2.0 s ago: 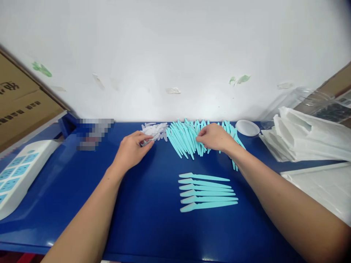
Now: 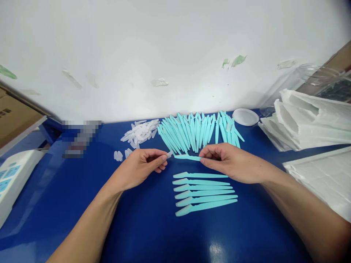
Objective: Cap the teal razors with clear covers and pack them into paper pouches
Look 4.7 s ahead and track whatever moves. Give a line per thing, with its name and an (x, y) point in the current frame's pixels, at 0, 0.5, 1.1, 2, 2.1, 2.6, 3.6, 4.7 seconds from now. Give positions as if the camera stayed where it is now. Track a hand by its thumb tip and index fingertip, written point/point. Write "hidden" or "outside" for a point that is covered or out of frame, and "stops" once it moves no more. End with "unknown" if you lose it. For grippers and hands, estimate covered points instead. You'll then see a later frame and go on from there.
teal razor: (196, 159) (197, 161) (200, 168) (199, 178) stops
clear razor cover: (168, 155) (173, 161) (182, 170) (179, 178) stops
teal razor: hidden hidden hidden hidden hidden hidden (195, 159) (198, 174)
clear razor cover: hidden hidden hidden hidden hidden hidden (168, 157) (181, 174)
left hand: (168, 157)/(170, 160) (173, 162)/(175, 166) (180, 168)/(185, 170) (146, 153)/(143, 153) (136, 155)/(135, 152) (135, 157)/(135, 155) (170, 158)/(170, 157) (181, 173)/(185, 175)
right hand: (200, 161)/(203, 167) (200, 164)/(201, 170) (199, 166)/(199, 172) (199, 152)/(201, 157) (193, 144)/(197, 148) (182, 139)/(187, 143) (201, 160)/(200, 166) (198, 170)/(204, 178)

